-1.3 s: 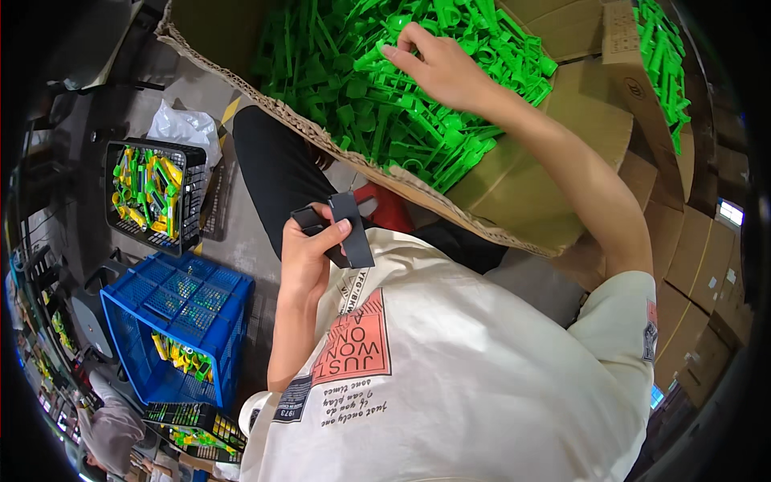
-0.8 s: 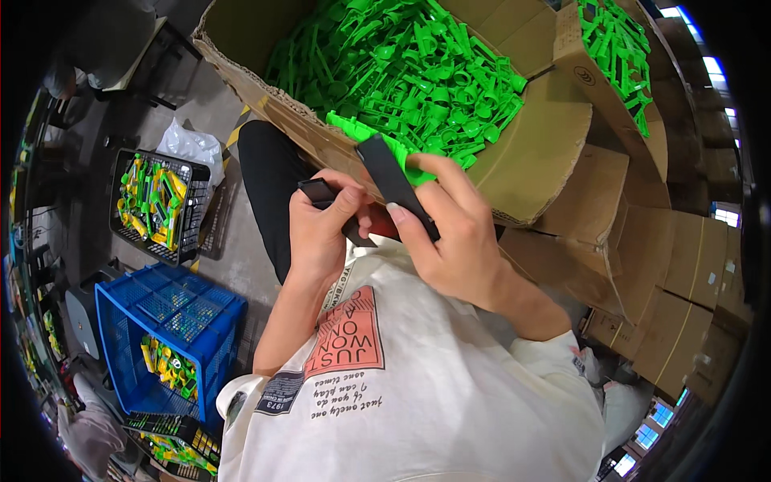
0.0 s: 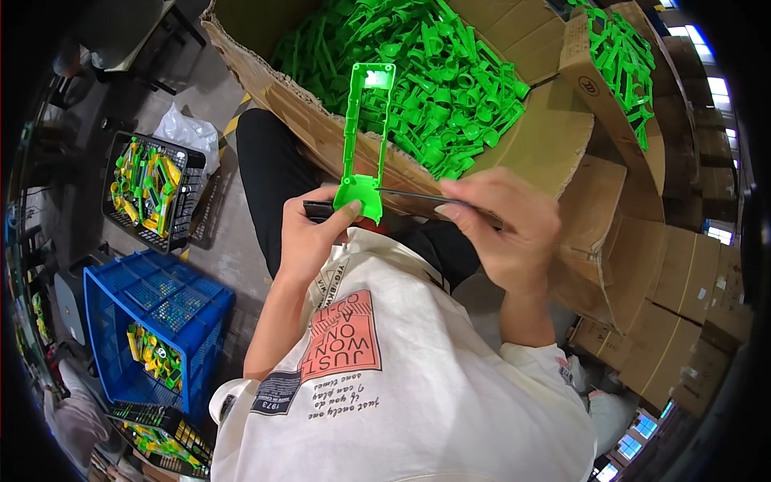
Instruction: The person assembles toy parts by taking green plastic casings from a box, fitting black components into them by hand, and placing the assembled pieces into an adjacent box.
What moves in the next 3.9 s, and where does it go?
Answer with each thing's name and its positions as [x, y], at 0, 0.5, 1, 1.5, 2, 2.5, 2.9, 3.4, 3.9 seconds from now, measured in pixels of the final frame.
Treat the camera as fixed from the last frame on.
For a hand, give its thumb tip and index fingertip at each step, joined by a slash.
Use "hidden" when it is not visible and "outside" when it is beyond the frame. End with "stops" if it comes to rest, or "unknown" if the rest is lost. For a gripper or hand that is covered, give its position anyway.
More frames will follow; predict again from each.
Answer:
green plastic casing: [365, 142] [374, 159] [390, 156] [391, 154] [382, 157] [385, 157] [387, 160] [387, 160] [387, 170]
flat black rectangular plate: [431, 199] [407, 153] [457, 155] [435, 158] [410, 149] [404, 148] [408, 147] [406, 146] [406, 160]
stack of black plates: [320, 211] [314, 223] [311, 196] [318, 198] [313, 197] [315, 199] [316, 201] [316, 198] [307, 194]
left hand: [356, 203]/[362, 195] [340, 220]/[343, 205] [356, 193]/[353, 185] [357, 187]/[355, 184] [353, 183]/[349, 187] [355, 182]/[350, 188] [356, 183]/[349, 189] [359, 181]/[352, 187] [348, 184]/[341, 183]
right hand: [446, 206]/[451, 181] [401, 155]/[431, 121] [449, 149]/[479, 124] [433, 164]/[437, 150] [421, 131]/[444, 118] [412, 129]/[433, 124] [418, 129]/[435, 124] [423, 121]/[432, 124] [434, 133]/[458, 119]

